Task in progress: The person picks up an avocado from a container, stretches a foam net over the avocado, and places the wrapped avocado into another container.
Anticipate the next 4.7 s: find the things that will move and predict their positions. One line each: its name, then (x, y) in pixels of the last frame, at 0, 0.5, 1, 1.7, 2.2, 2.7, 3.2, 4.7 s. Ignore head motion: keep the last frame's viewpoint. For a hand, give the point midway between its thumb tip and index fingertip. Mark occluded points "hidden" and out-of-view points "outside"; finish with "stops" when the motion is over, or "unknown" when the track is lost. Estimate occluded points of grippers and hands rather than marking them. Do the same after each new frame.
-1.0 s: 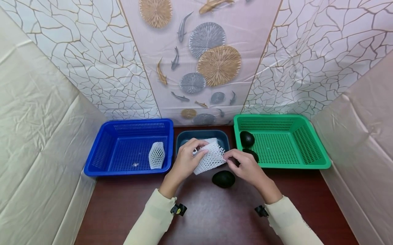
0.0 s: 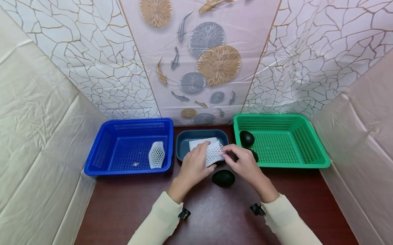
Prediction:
white foam net sleeve: (212, 154) (212, 154) (205, 155) (201, 158) (200, 160) (199, 161) (198, 162) (201, 159)
dark green avocado: (223, 178) (223, 178) (223, 178) (223, 178) (223, 178) (221, 180) (221, 179) (232, 161)
left hand: (216, 153) (213, 154) (205, 154) (200, 156) (199, 158) (199, 159) (198, 160) (201, 157)
right hand: (225, 153) (228, 152) (231, 157) (221, 174) (221, 178) (221, 178) (222, 177) (231, 159)

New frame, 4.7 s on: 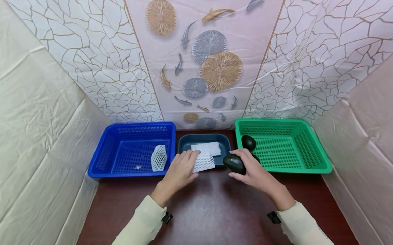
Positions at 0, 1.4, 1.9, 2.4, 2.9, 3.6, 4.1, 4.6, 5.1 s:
white foam net sleeve: (203, 162) (211, 163) (211, 164) (211, 165) (211, 165) (213, 164) (210, 162) (212, 164) (214, 164)
dark green avocado: (234, 163) (226, 161) (225, 163) (222, 164) (219, 164) stops
left hand: (203, 160) (211, 162) (212, 162) (211, 163) (212, 161) (215, 161) (206, 162) (210, 165) (214, 164)
right hand: (233, 162) (225, 162) (225, 163) (226, 162) (223, 163) (224, 162) (227, 161) stops

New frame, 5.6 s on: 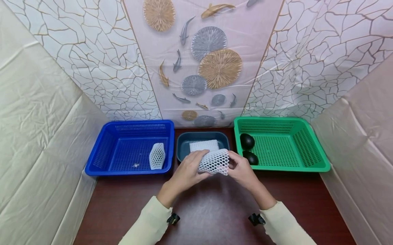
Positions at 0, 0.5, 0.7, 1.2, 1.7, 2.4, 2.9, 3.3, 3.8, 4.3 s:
white foam net sleeve: (214, 163) (215, 163) (216, 164) (214, 165) (208, 163) (179, 150) (157, 143) (145, 142) (141, 147) (142, 151)
dark green avocado: (216, 162) (215, 162) (215, 163) (213, 165) (206, 163) (177, 151) (155, 144) (144, 143) (140, 148) (141, 152)
left hand: (215, 162) (216, 162) (216, 162) (218, 163) (211, 161) (184, 150) (160, 142) (149, 142) (144, 146) (143, 149)
right hand: (222, 159) (222, 162) (221, 162) (221, 161) (228, 154) (243, 151) (249, 153) (251, 155) stops

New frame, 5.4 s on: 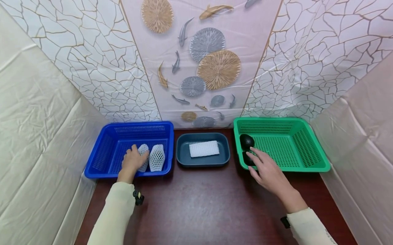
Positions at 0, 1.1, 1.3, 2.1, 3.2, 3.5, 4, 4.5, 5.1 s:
left hand: (146, 147) (187, 153) (194, 157) (199, 165) stops
right hand: (251, 159) (251, 156) (252, 152) (255, 143) (254, 149) (253, 150) (251, 152) (253, 150) (256, 149)

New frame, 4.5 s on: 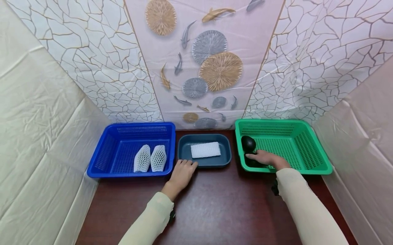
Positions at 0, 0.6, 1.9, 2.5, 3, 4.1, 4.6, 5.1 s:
dark green avocado: (252, 159) (255, 156) (254, 147) (242, 158) (232, 170) (221, 183) stops
right hand: (254, 152) (258, 151) (254, 144) (242, 155) (232, 168) (222, 181) stops

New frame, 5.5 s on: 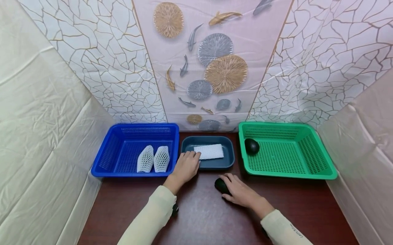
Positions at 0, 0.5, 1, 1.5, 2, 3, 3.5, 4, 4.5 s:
left hand: (204, 156) (206, 153) (206, 153) (206, 154) (206, 155) (204, 151) (202, 149) (203, 147) (207, 149)
right hand: (224, 184) (224, 183) (224, 181) (227, 179) (230, 165) (235, 158) (234, 154) (232, 151) (232, 152)

